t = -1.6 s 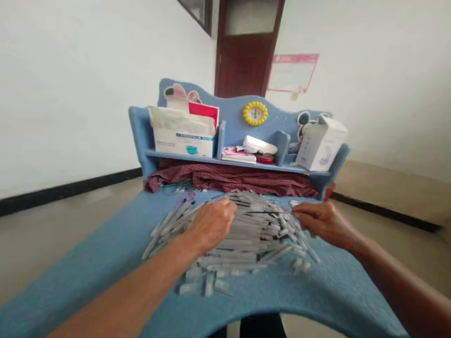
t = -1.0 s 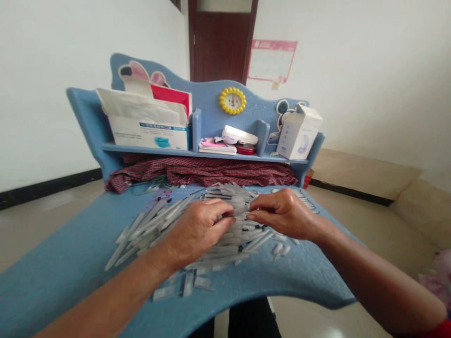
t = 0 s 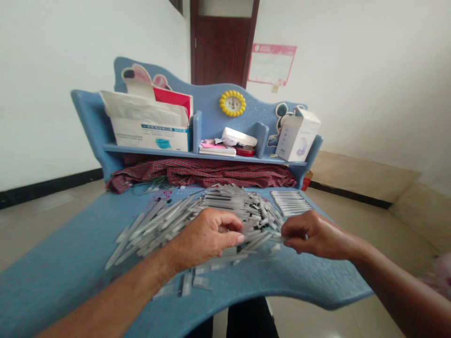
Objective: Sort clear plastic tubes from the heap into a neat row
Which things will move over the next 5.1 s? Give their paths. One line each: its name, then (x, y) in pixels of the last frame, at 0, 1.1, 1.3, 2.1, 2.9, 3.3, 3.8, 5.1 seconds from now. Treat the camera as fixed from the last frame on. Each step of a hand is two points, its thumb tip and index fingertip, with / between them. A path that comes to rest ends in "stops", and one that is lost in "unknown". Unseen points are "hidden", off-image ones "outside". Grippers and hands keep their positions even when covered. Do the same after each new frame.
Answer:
left hand: (246, 238)/(246, 238) (240, 231)/(243, 232) (239, 232)/(242, 233) (238, 237)/(241, 243) (238, 246)/(238, 253) (237, 251)/(237, 259) stops
right hand: (288, 244)/(289, 248) (268, 226)/(266, 233) (263, 224)/(260, 230) (267, 224)/(260, 226) (262, 230)/(258, 234) (263, 231)/(256, 239) (256, 236)/(261, 245) (254, 239)/(260, 242)

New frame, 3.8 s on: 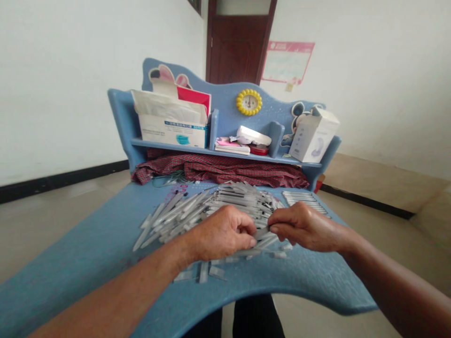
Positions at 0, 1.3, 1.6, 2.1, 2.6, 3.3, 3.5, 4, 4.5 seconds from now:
clear plastic pen tube: (261, 233) (260, 234) (260, 235) (259, 233) (261, 233) (251, 213) (248, 209) (244, 210) (244, 211)
left hand: (251, 246)/(251, 251) (249, 245)/(253, 249) (250, 246)/(252, 250) (251, 242)/(249, 245) (248, 244)/(244, 252) (257, 220)/(251, 224) (256, 212)/(251, 214) (256, 210)/(252, 210) (256, 215)/(253, 221)
right hand: (271, 231)/(275, 241) (269, 233)/(274, 238) (269, 235)/(277, 242) (266, 230)/(279, 242) (273, 222)/(287, 240) (286, 257)/(287, 259) (275, 258)/(283, 258) (256, 252)/(266, 250) (261, 241)/(261, 245)

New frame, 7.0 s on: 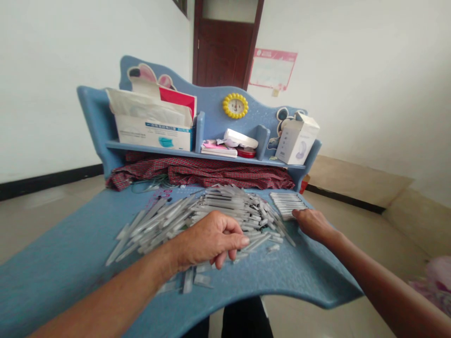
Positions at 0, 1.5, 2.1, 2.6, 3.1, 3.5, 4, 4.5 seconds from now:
clear plastic pen tube: (289, 218) (298, 220) stops
clear plastic pen tube: hidden hidden hidden hidden (241, 230) (241, 230) (240, 229) (253, 241)
thin black pen refill: hidden hidden hidden (262, 239) (277, 226) (277, 226) (276, 227) (270, 238)
left hand: (252, 243)/(241, 252) (246, 246)/(241, 251) (236, 244)/(237, 249) (235, 242)/(235, 246) (233, 237)/(233, 242) (232, 238)/(231, 243) (231, 240)/(228, 244) (237, 253)/(242, 259)
right hand: (303, 218)/(297, 220) (255, 255)/(255, 260) (263, 252)/(264, 252) (272, 246)/(273, 255) (307, 229)/(306, 236) (307, 228)/(306, 235) (307, 229)/(305, 234) (280, 239)/(283, 246)

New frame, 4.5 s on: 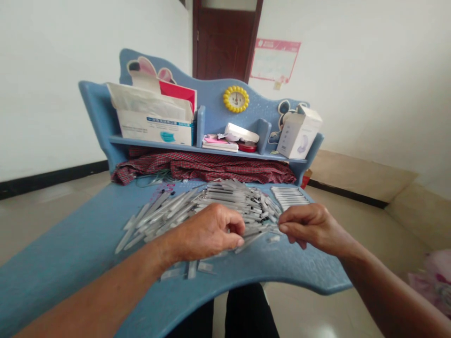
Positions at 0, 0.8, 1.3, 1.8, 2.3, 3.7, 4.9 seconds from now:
clear plastic pen tube: (252, 231) (251, 227) (252, 231) (233, 219) (230, 211) (249, 220) (247, 219)
clear pen cap: (275, 239) (277, 237) (272, 236) (247, 258) (233, 255) hidden hidden
left hand: (237, 242)/(242, 247) (249, 241)/(244, 239) (246, 247)/(246, 246) (243, 208)/(248, 187) (237, 194)/(235, 175) (251, 225)/(257, 213) (248, 226)/(255, 211)
right hand: (278, 228)/(281, 236) (282, 242)/(282, 248) (278, 243)/(277, 251) (250, 270)/(253, 281) (229, 264)/(229, 272) (238, 258)/(234, 260) (238, 255)/(235, 264)

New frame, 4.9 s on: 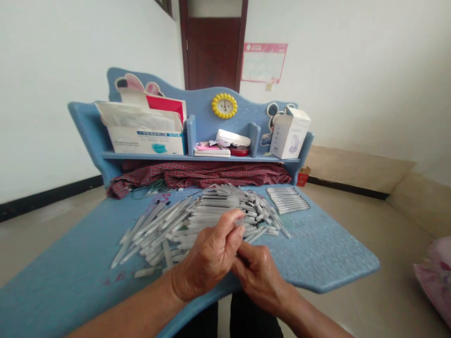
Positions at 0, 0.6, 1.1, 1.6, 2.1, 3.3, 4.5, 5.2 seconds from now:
clear plastic pen tube: (239, 225) (243, 224) (240, 223) (241, 224) (240, 226) (243, 248) (250, 248) (308, 207)
left hand: (239, 232)/(245, 217) (242, 236)/(247, 234) (241, 232)/(245, 236) (242, 234)/(245, 241) (242, 235)/(243, 243) (249, 258)/(246, 259) (242, 262)/(239, 264) (248, 252)/(243, 255)
right hand: (232, 261)/(230, 271) (258, 223)/(260, 228) (258, 217)/(260, 223) (253, 208)/(254, 210) (252, 213)/(254, 216) (255, 235)/(269, 244) (253, 247)/(271, 255) (324, 203)/(332, 214)

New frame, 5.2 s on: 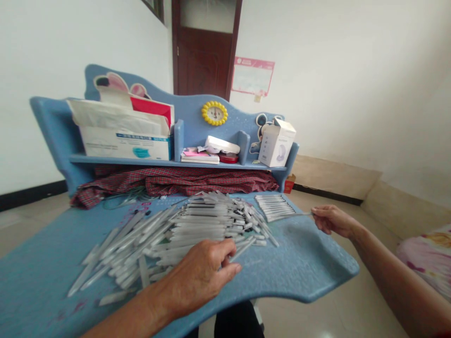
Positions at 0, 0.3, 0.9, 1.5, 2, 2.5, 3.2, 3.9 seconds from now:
clear plastic pen tube: (296, 216) (292, 219) (287, 222) (284, 225) (291, 224) stops
left hand: (237, 266)/(232, 269) (234, 270)/(230, 275) (234, 273)/(230, 278) (230, 262)/(225, 271) (214, 230)/(212, 238) (212, 233)/(211, 238) (212, 236)/(211, 243) (229, 242)/(228, 249)
right hand: (310, 211)/(318, 222) (307, 213)/(315, 221) (299, 215)/(309, 224) (291, 224)/(297, 225) (262, 245)/(265, 247) (219, 267)/(226, 265) (216, 273)/(219, 268) (236, 240)/(240, 241)

